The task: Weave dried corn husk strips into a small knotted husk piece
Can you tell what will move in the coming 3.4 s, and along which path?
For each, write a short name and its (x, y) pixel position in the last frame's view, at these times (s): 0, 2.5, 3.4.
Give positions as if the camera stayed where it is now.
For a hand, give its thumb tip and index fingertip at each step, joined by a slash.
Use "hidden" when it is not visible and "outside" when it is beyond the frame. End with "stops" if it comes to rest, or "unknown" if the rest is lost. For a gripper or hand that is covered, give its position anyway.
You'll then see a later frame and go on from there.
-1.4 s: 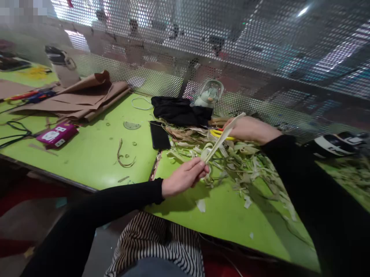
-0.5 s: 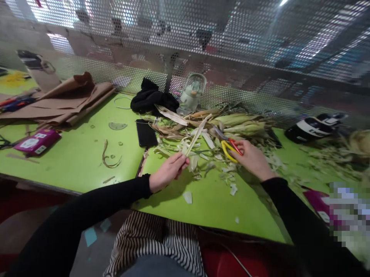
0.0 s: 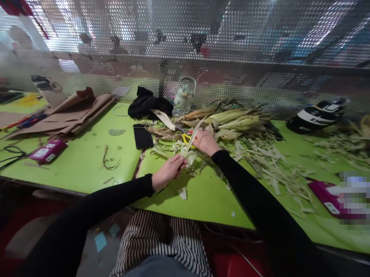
scissors with red and yellow handles: (190, 138) hidden (222, 157)
knotted corn husk piece: (188, 148) (201, 137) (191, 151)
left hand: (185, 156)/(185, 163) (203, 142)/(201, 143) (190, 143)/(193, 144)

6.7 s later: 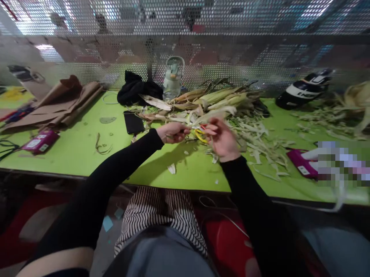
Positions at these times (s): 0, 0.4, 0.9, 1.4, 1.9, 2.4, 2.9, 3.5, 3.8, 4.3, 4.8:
knotted corn husk piece: (194, 127) (191, 132) (188, 140) (188, 140) (189, 142) (189, 142) (190, 145) (191, 144) (192, 148) (188, 153) (187, 147)
left hand: (191, 128)/(187, 130) (190, 135)/(187, 137) (188, 141)/(185, 141) (187, 145)/(183, 151) (190, 149)/(184, 154) (190, 145)/(181, 150) (186, 152)/(185, 154) (190, 142)/(190, 146) (191, 149)/(189, 149) (190, 153)/(189, 154) (189, 148)/(185, 149)
right hand: (207, 125)/(211, 131) (189, 140)/(192, 141) (187, 139)/(188, 146) (187, 140)/(190, 147) (187, 142)/(190, 147) (188, 141)/(192, 148) (188, 143)/(193, 150) (188, 144)/(189, 150) (192, 155)/(193, 159) (191, 136)/(190, 134) (187, 148)/(188, 150)

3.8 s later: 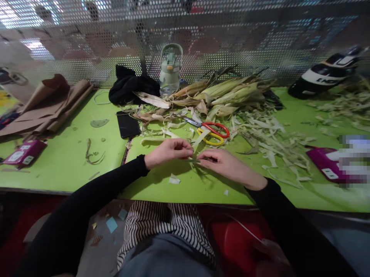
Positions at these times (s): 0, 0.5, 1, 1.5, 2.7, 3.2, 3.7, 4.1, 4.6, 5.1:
knotted corn husk piece: (194, 151) (190, 157) (189, 150) (190, 151) (189, 145) (190, 148) (191, 150) (188, 148) stops
left hand: (194, 153)/(191, 152) (192, 156)/(191, 158) (191, 152)/(186, 153) (194, 152)/(187, 154) (185, 149)/(191, 141) (187, 146)/(187, 146) (191, 147)/(185, 154) (186, 138)/(182, 146) (185, 144)/(183, 146) (189, 148)/(185, 151)
right hand: (195, 160)/(196, 163) (192, 138)/(192, 135) (189, 152)/(190, 153) (190, 149)/(192, 150) (187, 148)/(185, 149) (191, 149)/(194, 155) (195, 148)/(199, 156) (195, 147)/(197, 154) (190, 149)/(192, 154) (188, 149)/(187, 140)

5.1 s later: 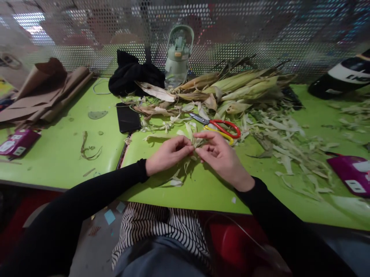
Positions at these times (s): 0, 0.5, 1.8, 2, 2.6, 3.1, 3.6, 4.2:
left hand: (194, 147)/(190, 151) (195, 149)/(190, 142) (190, 147)/(191, 151) (189, 145)/(188, 152) (192, 152)/(190, 154) (190, 151)/(190, 154) (184, 146)/(186, 147) (187, 140)/(182, 150)
right hand: (194, 148)/(193, 138) (194, 146)/(195, 149) (192, 148)/(195, 153) (193, 147)/(195, 152) (192, 147)/(194, 152) (192, 147)/(194, 151) (192, 147)/(194, 153) (205, 145)/(206, 153)

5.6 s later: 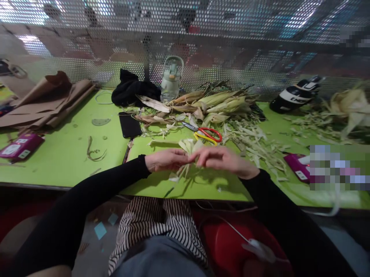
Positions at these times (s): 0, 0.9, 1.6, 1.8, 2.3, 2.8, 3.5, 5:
scissors with red and yellow handles: (204, 134) (224, 152) (216, 174) (216, 173) (217, 173) (222, 182) (220, 182) (217, 180)
knotted corn husk piece: (190, 154) (172, 123) (189, 131) (190, 132) (191, 132) (190, 131) (189, 133) (190, 134)
left hand: (195, 158)/(189, 160) (174, 123)/(170, 126) (192, 129)/(188, 131) (193, 131)/(188, 132) (194, 132)/(189, 132) (195, 132)/(191, 133) (196, 135)/(193, 139) (196, 135)/(193, 141)
right hand: (198, 152)/(198, 158) (220, 159)/(218, 161) (222, 182)/(205, 182) (222, 178)/(205, 181) (217, 176)/(206, 181) (230, 184)/(209, 188) (221, 185)/(208, 189) (216, 183)/(208, 188)

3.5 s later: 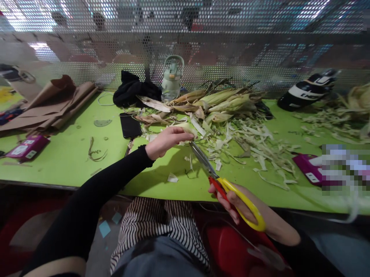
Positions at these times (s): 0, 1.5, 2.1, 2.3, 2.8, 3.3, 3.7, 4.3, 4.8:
scissors with red and yellow handles: (220, 184) (218, 182) (235, 161) (242, 164) stops
knotted corn husk piece: (188, 133) (190, 134) (187, 129) (199, 135) (195, 153) (192, 150) (192, 151) (188, 145) (192, 139)
left hand: (195, 135)/(192, 139) (196, 136)/(192, 141) (189, 129)/(188, 132) (202, 139)/(200, 140) (200, 152)/(198, 153) (192, 157)/(194, 159) (192, 155)/(194, 157) (188, 147)/(185, 147) (193, 151)/(188, 150)
right hand: (220, 187)/(209, 191) (216, 184)/(208, 189) (233, 159)/(238, 160) (201, 147)/(198, 154) (200, 169)/(196, 169) (193, 145)/(194, 149) (197, 145)/(196, 151) (200, 140)/(202, 155) (190, 136)/(195, 139)

